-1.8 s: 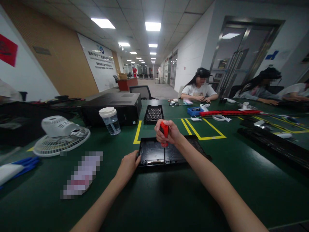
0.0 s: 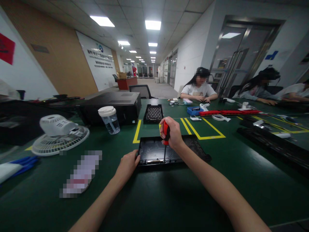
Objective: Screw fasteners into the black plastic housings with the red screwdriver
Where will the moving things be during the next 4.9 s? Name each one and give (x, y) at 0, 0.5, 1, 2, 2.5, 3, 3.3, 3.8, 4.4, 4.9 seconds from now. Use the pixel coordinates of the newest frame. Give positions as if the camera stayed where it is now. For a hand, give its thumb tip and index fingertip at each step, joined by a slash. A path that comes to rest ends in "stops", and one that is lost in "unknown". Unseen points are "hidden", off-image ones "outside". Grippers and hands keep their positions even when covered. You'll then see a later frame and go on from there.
right hand: (166, 119)/(162, 124) (169, 118)/(165, 124) (171, 119)/(168, 124) (172, 120)/(169, 126) (176, 120)/(169, 124) (171, 120)/(164, 125) (172, 120)/(167, 125) (165, 121)/(161, 126) (163, 121)/(161, 128) (162, 121)/(159, 128)

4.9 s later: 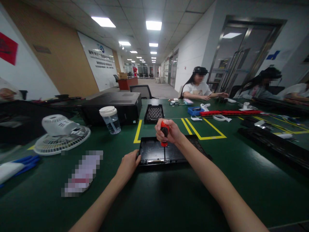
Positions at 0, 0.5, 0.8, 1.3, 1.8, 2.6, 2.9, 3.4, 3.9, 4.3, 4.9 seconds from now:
red and black screwdriver: (164, 137) (164, 137) (164, 137) (166, 137) (167, 137) (168, 138) stops
right hand: (164, 121)/(160, 128) (163, 122)/(160, 128) (164, 122)/(160, 127) (166, 122)/(162, 126) (167, 121)/(163, 126) (170, 121)/(167, 126) (172, 121)/(168, 126) (173, 121)/(171, 127) (173, 121)/(171, 127) (177, 122)/(171, 126) (176, 121)/(167, 120)

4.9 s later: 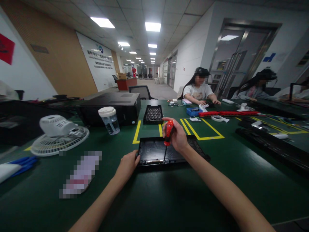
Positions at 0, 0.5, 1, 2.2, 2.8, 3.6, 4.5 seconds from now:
right hand: (175, 121)/(165, 120) (172, 125)/(164, 132) (168, 125)/(162, 131) (162, 122)/(159, 127) (162, 122)/(160, 127) (164, 121)/(161, 126) (165, 121)/(164, 123)

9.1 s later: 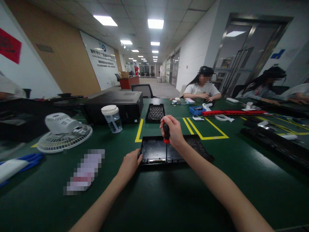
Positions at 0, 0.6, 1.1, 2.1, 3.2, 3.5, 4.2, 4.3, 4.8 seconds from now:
right hand: (165, 118)/(163, 122) (168, 119)/(166, 123) (164, 122)/(162, 125) (168, 122)/(167, 124) (173, 119)/(169, 124) (170, 120)/(166, 127) stops

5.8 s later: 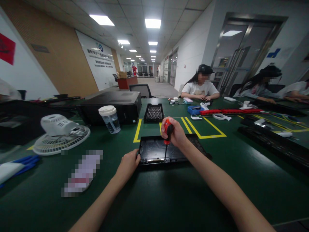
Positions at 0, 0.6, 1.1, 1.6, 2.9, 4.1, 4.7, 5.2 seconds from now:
right hand: (170, 119)/(165, 124) (169, 121)/(164, 125) (166, 120)/(162, 125) (169, 121)/(167, 125) (168, 122)/(172, 128) (164, 121)/(164, 123) (172, 118)/(168, 125) (169, 118)/(168, 127)

